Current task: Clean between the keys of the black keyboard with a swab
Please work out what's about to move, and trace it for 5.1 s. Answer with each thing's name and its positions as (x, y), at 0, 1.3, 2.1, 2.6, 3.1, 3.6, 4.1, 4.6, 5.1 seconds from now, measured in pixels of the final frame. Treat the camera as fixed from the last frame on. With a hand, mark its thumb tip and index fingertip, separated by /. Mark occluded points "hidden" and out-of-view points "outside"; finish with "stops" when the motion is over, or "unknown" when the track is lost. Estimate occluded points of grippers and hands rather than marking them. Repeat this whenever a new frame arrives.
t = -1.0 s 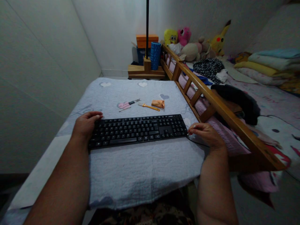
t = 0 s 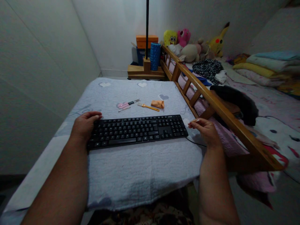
cotton swab: (189, 127) (184, 126) (184, 119) (186, 119) (183, 119) (184, 117) (181, 117) stops
right hand: (191, 123)/(190, 125) (186, 124)/(185, 125) (185, 118)/(185, 119) (187, 117)/(187, 118) (185, 117)/(185, 119) (185, 117)/(185, 117) (183, 118)/(181, 118) stops

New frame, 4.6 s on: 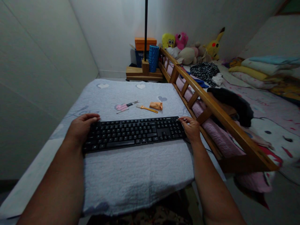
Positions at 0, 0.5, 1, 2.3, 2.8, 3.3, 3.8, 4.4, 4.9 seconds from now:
right hand: (181, 119)/(178, 120) (181, 120)/(179, 121) (182, 121)/(179, 122) (183, 123)/(180, 123) stops

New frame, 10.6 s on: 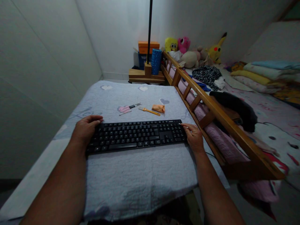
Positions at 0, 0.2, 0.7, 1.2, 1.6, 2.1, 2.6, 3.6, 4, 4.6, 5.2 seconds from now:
cotton swab: (181, 124) (182, 126) (182, 125) (183, 127) (184, 129) (184, 128) (185, 131) (188, 135) (186, 129) (186, 133) (188, 136)
right hand: (184, 127)/(180, 125) (186, 127)/(182, 126) (185, 127)/(180, 125) (186, 127)/(182, 128) (188, 128)/(184, 130) (187, 128)/(183, 128) (189, 129)/(186, 132) (190, 132)/(188, 137) (189, 129)/(185, 130) (188, 132)/(185, 134) (191, 135)/(188, 139)

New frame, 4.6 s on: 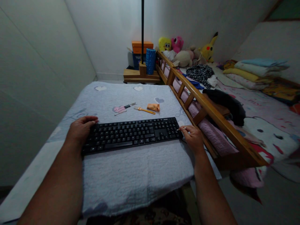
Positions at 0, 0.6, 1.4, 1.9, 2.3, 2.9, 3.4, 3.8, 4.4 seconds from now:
cotton swab: (180, 129) (181, 132) (181, 129) (181, 133) (182, 135) (180, 130) (181, 132) (181, 135) (180, 128)
right hand: (181, 128)/(178, 130) (184, 131)/(181, 135) (183, 129)/(180, 130) (184, 130)/(181, 134) (185, 131)/(182, 137) (183, 129)/(179, 131) (184, 129)/(181, 133) (185, 130)/(182, 136) (181, 124)/(179, 129)

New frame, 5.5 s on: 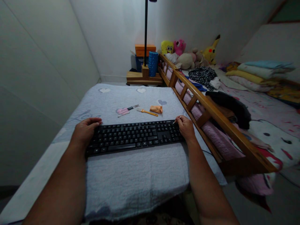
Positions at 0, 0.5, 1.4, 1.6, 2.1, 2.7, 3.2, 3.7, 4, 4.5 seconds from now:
cotton swab: (176, 121) (177, 121) (172, 122) (172, 123) (178, 121) (176, 122) (171, 122) (169, 122) stops
right hand: (177, 118)/(175, 122) (179, 118)/(177, 122) (174, 120)/(171, 123) (175, 120)/(172, 123) (179, 119)/(177, 123) (177, 120)/(174, 122) (173, 121)/(171, 123) (170, 121)/(168, 123) stops

